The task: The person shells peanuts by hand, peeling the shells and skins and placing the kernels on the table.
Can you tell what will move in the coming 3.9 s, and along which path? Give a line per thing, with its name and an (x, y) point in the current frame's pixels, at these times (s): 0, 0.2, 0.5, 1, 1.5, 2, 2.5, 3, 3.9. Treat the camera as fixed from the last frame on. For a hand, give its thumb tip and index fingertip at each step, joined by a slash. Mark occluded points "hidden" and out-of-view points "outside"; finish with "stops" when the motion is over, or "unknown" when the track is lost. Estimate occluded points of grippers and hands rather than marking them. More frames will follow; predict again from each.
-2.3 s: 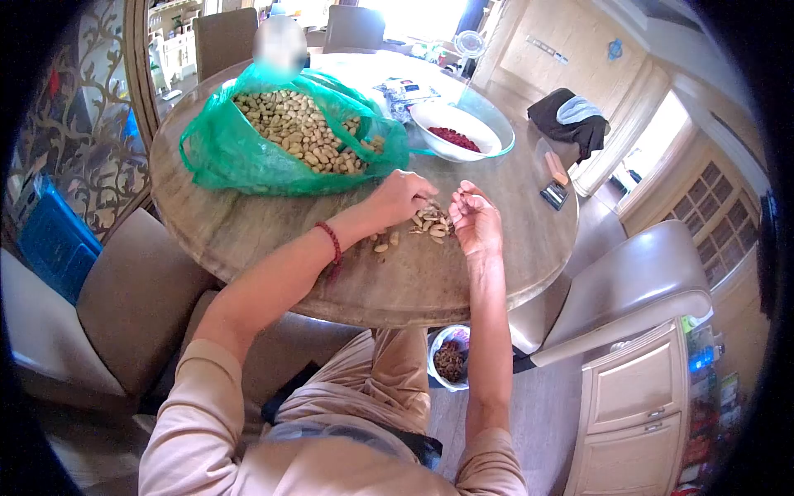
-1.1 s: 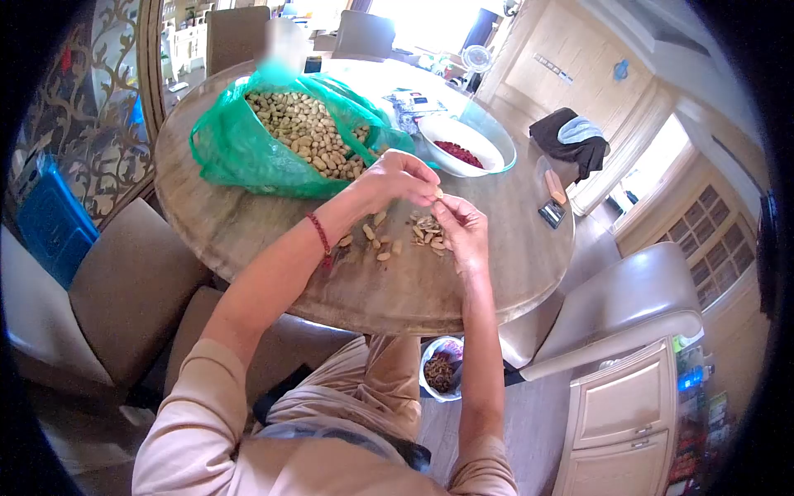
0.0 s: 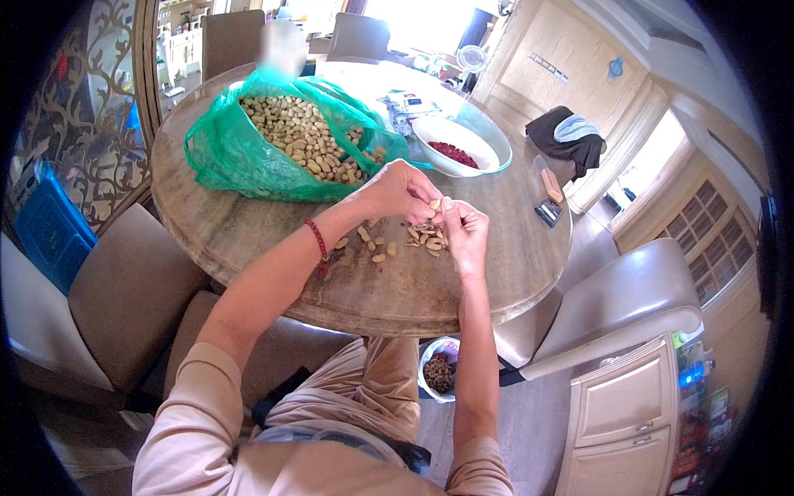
peanut in shell: (392, 248) (392, 248) (392, 248) (392, 248) (392, 248) (392, 248) (390, 249) (430, 211) (440, 208)
left hand: (431, 214)/(440, 205) (435, 209)/(439, 201) (434, 214)/(435, 208) (436, 201)/(437, 193) (438, 202)/(445, 192) (429, 209)/(428, 200) (418, 189)/(418, 181) (433, 198)/(434, 210) (437, 212)/(444, 200)
right hand: (439, 203)/(436, 211) (438, 201)/(433, 207) (437, 205)/(433, 212) (447, 200)/(438, 207) (449, 203)/(439, 198) (459, 208)/(453, 209) (399, 251)/(396, 238) (432, 215)/(434, 206) (440, 210)/(444, 202)

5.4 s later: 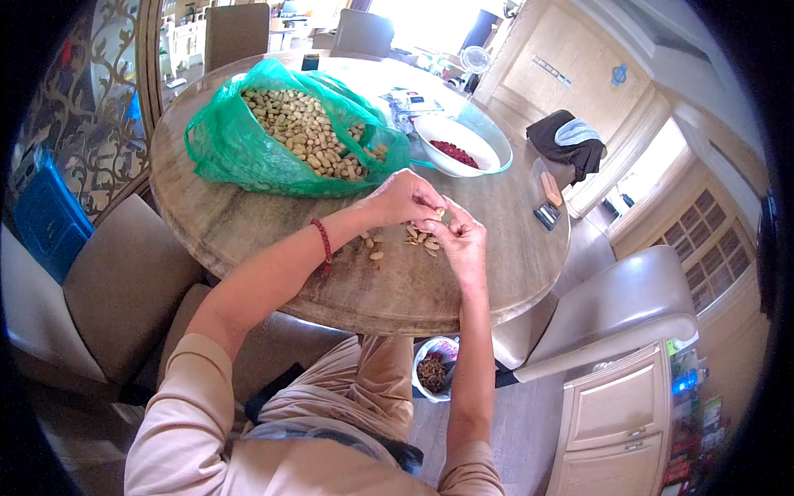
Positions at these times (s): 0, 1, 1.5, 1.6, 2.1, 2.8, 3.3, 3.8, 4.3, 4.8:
peanut in shell: (439, 213) (441, 215) (441, 226) (442, 225) (438, 216) (442, 212) (444, 215) (462, 212) (459, 216) (442, 214)
right hand: (429, 222)/(440, 204) (447, 217)/(442, 222) (439, 228)/(435, 230) (442, 229)/(438, 228) (442, 216)/(436, 217) (447, 214)/(440, 222) (449, 216)/(441, 215) (459, 216)/(451, 222) (466, 212)/(458, 216) (444, 216)/(443, 218)

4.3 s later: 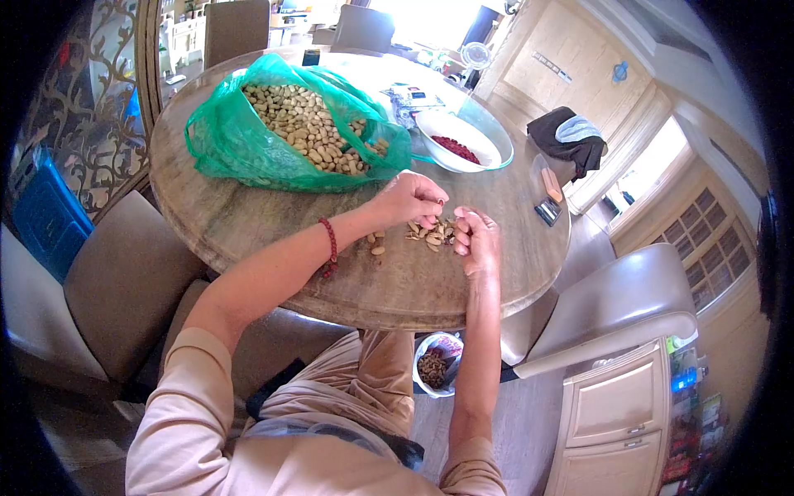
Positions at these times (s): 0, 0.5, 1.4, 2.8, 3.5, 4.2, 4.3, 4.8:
peanut in shell: (460, 211) (444, 209) hidden (440, 203) (444, 204) stops
left hand: (442, 207)/(445, 203) (439, 216)/(450, 210) (435, 209)/(440, 195) (439, 203)/(436, 203) (442, 207)/(444, 200) (436, 222)/(451, 210) (436, 223)/(450, 213) (440, 213)/(445, 203)
right hand: (468, 207)/(459, 211) (445, 211)/(444, 213) (483, 210)/(478, 215) (440, 210)/(448, 202) (445, 206)/(449, 201) (445, 208)/(454, 223) (447, 208)/(456, 225) (457, 202)/(452, 202)

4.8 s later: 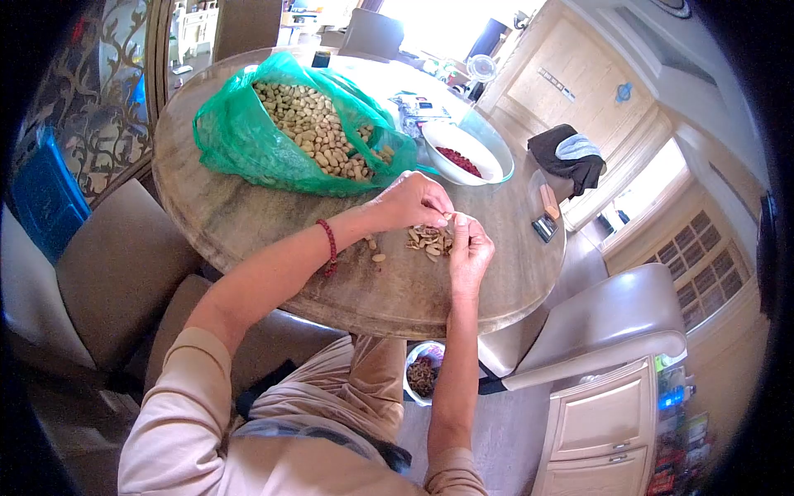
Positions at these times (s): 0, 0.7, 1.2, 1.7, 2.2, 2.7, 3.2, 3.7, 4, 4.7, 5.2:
peanut in shell: (378, 258) (378, 258) (378, 258) (378, 258) (378, 258) (443, 214) (447, 217) (451, 214) (449, 219) (448, 221) hidden
left hand: (442, 224)/(448, 215) (438, 223)/(439, 217) (448, 210)/(448, 205) (440, 218)/(440, 215) (422, 201)/(423, 197) (445, 198)/(440, 208) (446, 214)/(446, 213) (447, 216)/(449, 214) (441, 220)/(445, 215) (444, 218)/(448, 216) (421, 190)/(428, 176)
right hand: (461, 214)/(455, 214) (448, 221)/(444, 223) (466, 215)/(459, 214) (456, 220)/(452, 219) (394, 255)/(393, 246) (445, 222)/(448, 223) (449, 223)/(455, 218) (451, 219)/(455, 215) (454, 221)/(450, 220) (457, 222)/(447, 223) (445, 231)/(448, 231)

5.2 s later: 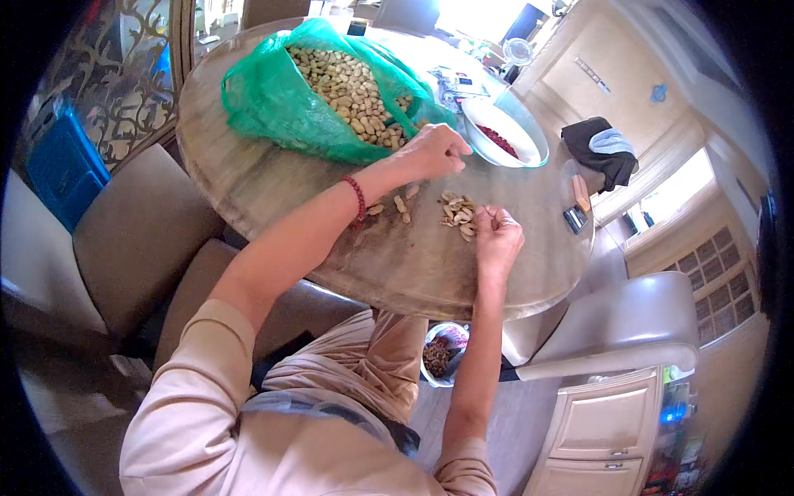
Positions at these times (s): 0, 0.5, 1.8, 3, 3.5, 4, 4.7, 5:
peanut in shell: (406, 217) (405, 216) (495, 206) (487, 202) (487, 203) (485, 202) (489, 208) (494, 205)
left hand: (460, 166)/(468, 152) (461, 166)/(467, 154) (489, 205)/(490, 197) (483, 202)/(487, 196) (484, 200)/(485, 197) (479, 201)/(483, 199) (488, 204)/(489, 206) (491, 198)/(493, 203)
right hand: (482, 211)/(484, 211) (411, 222)/(416, 216) (497, 206)/(491, 207) (487, 203)/(489, 195) (492, 204)/(488, 203) (490, 204)/(483, 208) (493, 208)/(488, 213) (501, 207)/(493, 209)

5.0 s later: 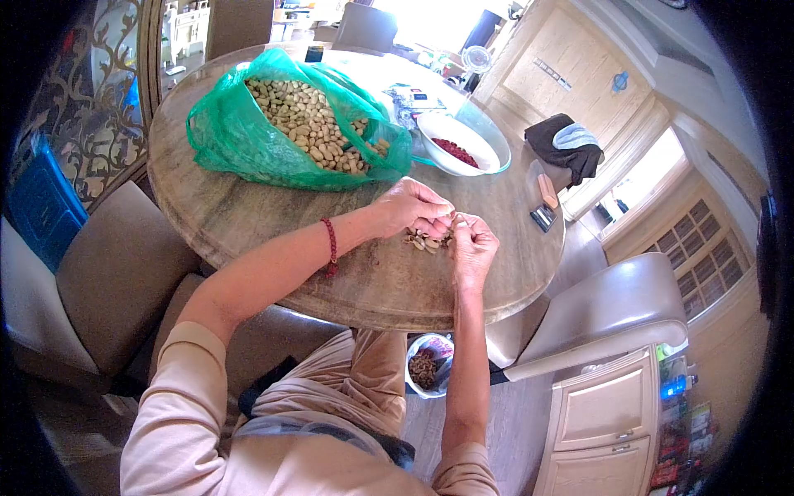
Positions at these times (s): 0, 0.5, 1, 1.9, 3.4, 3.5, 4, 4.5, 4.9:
left hand: (448, 209)/(452, 214) (450, 212)/(454, 210) (447, 210)/(448, 208) (435, 219)/(440, 212) (425, 173)/(427, 166) (421, 173)/(426, 166) (413, 167)/(417, 161) (418, 162)/(422, 158) (394, 128)/(395, 122)
right hand: (460, 217)/(452, 220) (460, 214)/(453, 215) (458, 216)/(455, 216) (477, 212)/(465, 224) (411, 283)/(412, 281) (357, 358)/(362, 355) (354, 363)/(354, 358) (465, 340)/(466, 341) (405, 251)/(407, 240)

